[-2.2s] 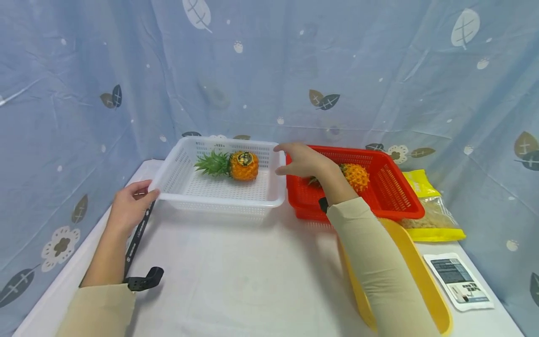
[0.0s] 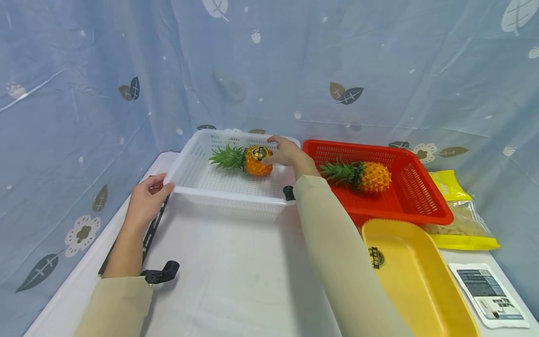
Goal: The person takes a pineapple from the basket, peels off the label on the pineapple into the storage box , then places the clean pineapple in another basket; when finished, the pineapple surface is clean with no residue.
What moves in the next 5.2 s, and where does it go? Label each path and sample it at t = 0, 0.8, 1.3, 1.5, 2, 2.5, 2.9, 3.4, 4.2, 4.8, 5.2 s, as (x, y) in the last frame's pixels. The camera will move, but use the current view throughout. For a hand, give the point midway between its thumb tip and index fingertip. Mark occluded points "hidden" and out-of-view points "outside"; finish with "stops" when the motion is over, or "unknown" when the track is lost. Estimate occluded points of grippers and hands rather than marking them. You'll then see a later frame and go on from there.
pineapple with green crown: (250, 160) (250, 159) (250, 160) (248, 159) (245, 159) (243, 147) (243, 145) (252, 142) (264, 157) (275, 185) (282, 202)
round black and gold label: (259, 154) (259, 154) (260, 153) (258, 152) (256, 150) (254, 137) (253, 134) (262, 131) (278, 146) (292, 173) (299, 191)
right hand: (265, 151) (262, 159) (262, 160) (261, 160) (259, 156) (258, 143) (256, 140) (266, 139) (283, 157) (296, 183) (303, 202)

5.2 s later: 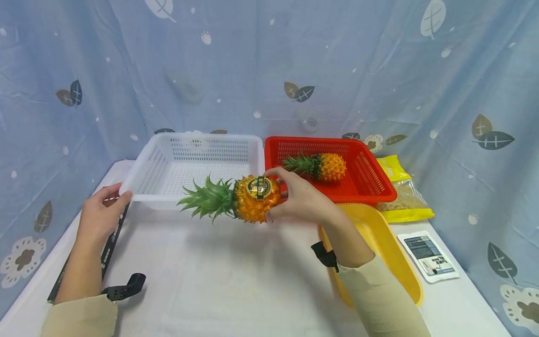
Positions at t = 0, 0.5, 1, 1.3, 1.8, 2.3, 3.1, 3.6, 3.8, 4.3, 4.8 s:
pineapple with green crown: (243, 199) (251, 216) (251, 233) (249, 239) (253, 246) (255, 247) (259, 248) stops
round black and gold label: (259, 187) (268, 202) (268, 220) (266, 226) (266, 232) (269, 233) (272, 235) stops
left hand: (125, 189) (124, 188) (124, 188) (124, 188) (123, 188) (122, 184) (239, 231) (259, 240) (261, 244) stops
right hand: (265, 197) (272, 213) (272, 231) (271, 237) (272, 242) (274, 244) (277, 245) (276, 246) (276, 239) (276, 230) (279, 231)

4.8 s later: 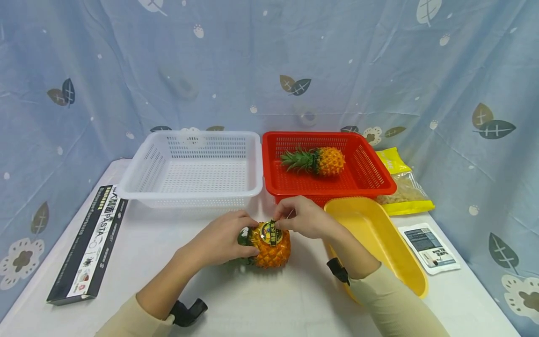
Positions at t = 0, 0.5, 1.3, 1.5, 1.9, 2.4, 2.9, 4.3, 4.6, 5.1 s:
round black and gold label: (270, 233) (273, 231) (310, 222) (322, 223) (350, 222) (361, 226) (361, 231) stops
right hand: (277, 226) (279, 223) (316, 214) (328, 214) (355, 215) (367, 221) (366, 228) (364, 223) (356, 218) (331, 214)

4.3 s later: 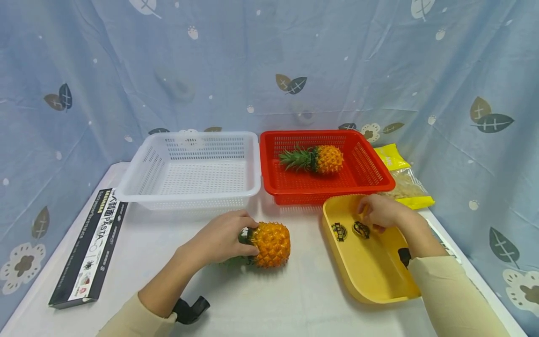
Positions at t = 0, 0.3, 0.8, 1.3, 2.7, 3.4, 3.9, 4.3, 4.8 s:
pineapple with green crown: (260, 245) (260, 245) (260, 245) (261, 245) (259, 244) (267, 231) (282, 216) (299, 201) (316, 172)
left hand: (259, 243) (259, 242) (259, 242) (259, 242) (259, 241) (251, 224) (222, 206) (211, 201) (202, 199)
right hand: (363, 220) (355, 215) (329, 212) (299, 219) (275, 240) (291, 226) (306, 211) (324, 194) (339, 168)

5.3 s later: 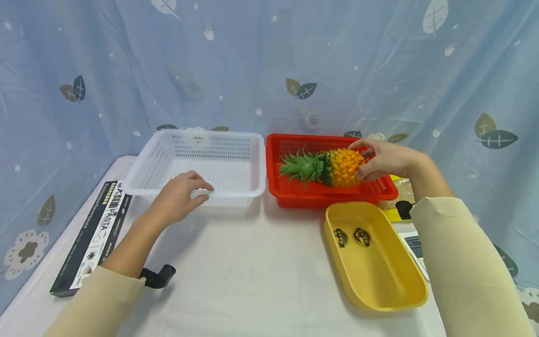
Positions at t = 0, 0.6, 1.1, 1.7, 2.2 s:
pineapple with green crown: (334, 168) (331, 173) (332, 180) (330, 183) (328, 183)
right hand: (354, 162) (351, 169) (348, 175) (350, 183) (350, 182)

